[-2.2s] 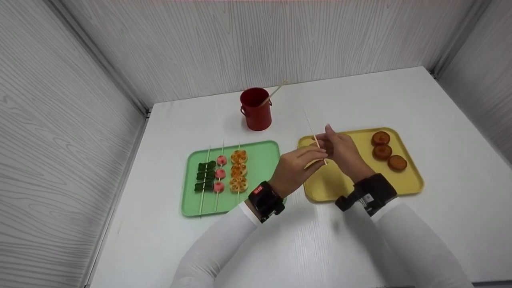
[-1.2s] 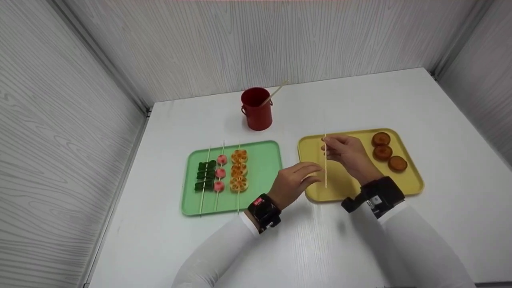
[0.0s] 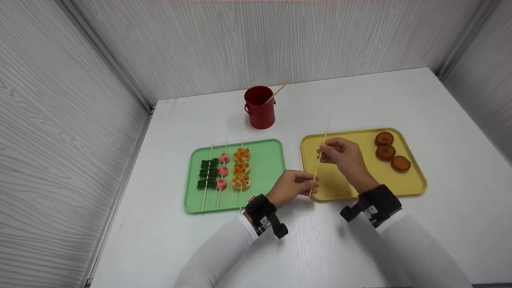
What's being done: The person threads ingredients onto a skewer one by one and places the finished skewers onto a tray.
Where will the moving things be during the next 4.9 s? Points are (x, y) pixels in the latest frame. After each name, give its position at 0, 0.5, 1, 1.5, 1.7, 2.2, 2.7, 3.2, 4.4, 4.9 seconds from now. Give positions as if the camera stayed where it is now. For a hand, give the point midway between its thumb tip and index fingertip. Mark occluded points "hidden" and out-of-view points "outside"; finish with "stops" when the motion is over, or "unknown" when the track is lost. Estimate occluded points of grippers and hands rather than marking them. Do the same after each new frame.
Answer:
wooden skewer: (321, 157) (321, 160) (321, 162) (321, 163) (323, 163) (323, 163) (322, 164) (322, 165) (322, 170) (329, 171)
brown mushroom cap: (401, 163) (401, 163) (401, 163) (401, 163) (399, 163) (399, 163) (398, 164) (396, 165) (376, 158) (365, 146)
left hand: (313, 178) (312, 183) (311, 186) (311, 189) (311, 190) (312, 191) (310, 192) (310, 194) (310, 198) (313, 204)
right hand: (317, 143) (324, 142) (365, 140) (394, 148) (397, 148) (400, 153) (396, 156) (394, 162) (373, 149) (366, 137)

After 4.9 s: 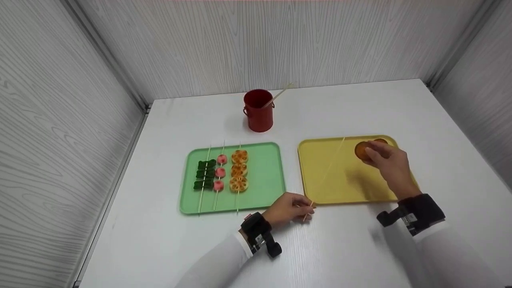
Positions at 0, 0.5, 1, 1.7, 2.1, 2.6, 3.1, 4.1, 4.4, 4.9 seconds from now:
wooden skewer: (326, 175) (331, 180) (335, 181) (336, 180) (336, 181) (336, 181) (336, 178) (334, 173) (334, 173) (329, 171)
brown mushroom cap: (364, 150) (360, 145) (364, 142) (366, 142) (367, 143) (367, 143) (364, 145) (347, 155) (344, 158) (332, 166)
left hand: (310, 207) (311, 211) (312, 209) (313, 207) (312, 207) (312, 207) (310, 204) (313, 198) (314, 197) (314, 190)
right hand: (363, 143) (360, 139) (366, 136) (369, 136) (369, 137) (370, 137) (366, 139) (349, 148) (345, 150) (333, 157)

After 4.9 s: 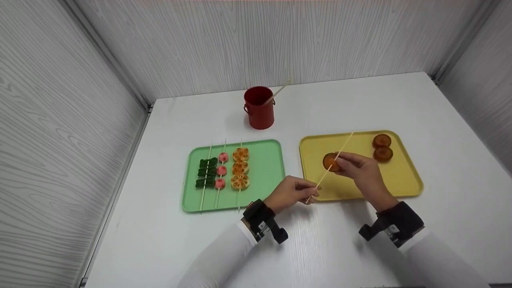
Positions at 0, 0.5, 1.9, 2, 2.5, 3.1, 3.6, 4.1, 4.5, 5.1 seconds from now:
wooden skewer: (330, 168) (325, 168) (322, 169) (322, 169) (320, 168) (319, 168) (319, 169) (321, 169) stops
brown mushroom cap: (333, 162) (323, 169) (318, 176) (317, 176) (315, 174) (314, 175) (314, 176) (315, 178) stops
brown mushroom cap: (383, 154) (383, 154) (383, 154) (383, 154) (381, 154) (383, 155) (383, 156) (381, 158) (380, 160) (375, 162)
right hand: (334, 154) (324, 161) (347, 147) (351, 144) (382, 142) (386, 143) (385, 146) (381, 150) (378, 149) (370, 154)

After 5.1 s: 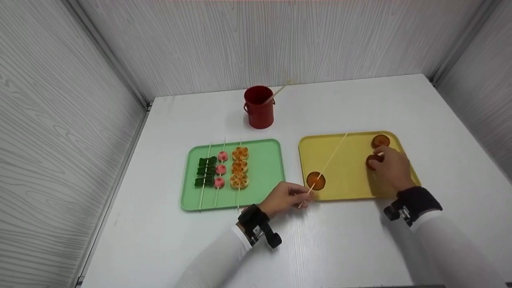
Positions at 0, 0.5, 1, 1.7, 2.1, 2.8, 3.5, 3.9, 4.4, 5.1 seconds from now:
wooden skewer: (323, 170) (324, 171) (326, 171) (333, 173) (333, 173) (332, 174) (331, 175) (330, 172) (328, 171) (326, 171)
brown mushroom cap: (374, 162) (358, 154) (363, 141) (367, 135) (365, 137) (358, 140) (354, 145) (349, 148) (334, 160) (331, 163)
right hand: (369, 154) (355, 145) (362, 133) (368, 129) (366, 130) (359, 134) (354, 138) (348, 142) (335, 153) (330, 157)

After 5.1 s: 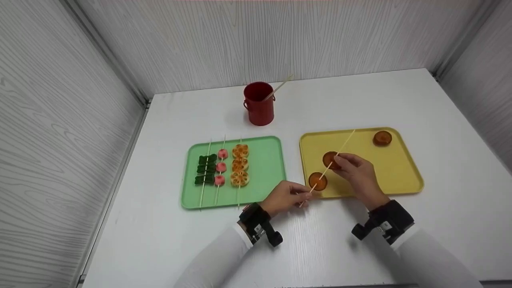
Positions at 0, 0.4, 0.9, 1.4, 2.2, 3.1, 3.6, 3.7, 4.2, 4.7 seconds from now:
wooden skewer: (327, 169) (326, 168) (326, 168) (324, 171) (324, 168) (315, 167) (316, 168) (317, 168) stops
brown mushroom cap: (318, 182) (318, 179) (316, 181) (315, 183) (314, 181) (307, 178) (307, 179) (308, 180) stops
brown mushroom cap: (332, 160) (327, 164) (326, 167) (326, 169) (325, 166) (318, 163) (318, 165) (319, 165) stops
brown mushroom cap: (382, 138) (382, 138) (382, 138) (382, 138) (380, 138) (381, 139) (380, 139) (380, 140) (371, 146) (364, 137)
left hand: (308, 191) (309, 189) (308, 191) (306, 192) (304, 189) stops
right hand: (331, 154) (327, 157) (325, 160) (335, 151) (377, 128) (382, 128) (380, 132) (380, 134) (368, 141) (362, 131)

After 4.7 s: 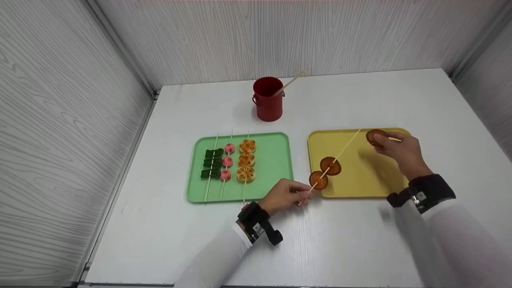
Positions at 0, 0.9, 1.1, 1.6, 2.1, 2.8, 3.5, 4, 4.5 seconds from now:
wooden skewer: (329, 168) (335, 169) (335, 169) (335, 169) (335, 170) (332, 170) (331, 171) (328, 172) (318, 171)
brown mushroom cap: (376, 138) (368, 133) (367, 134) (364, 137) (362, 139) (350, 148) (342, 155) (339, 157) (331, 155)
right hand: (373, 132) (367, 128) (366, 129) (362, 131) (359, 134) (348, 143) (338, 150) (335, 155) (339, 158)

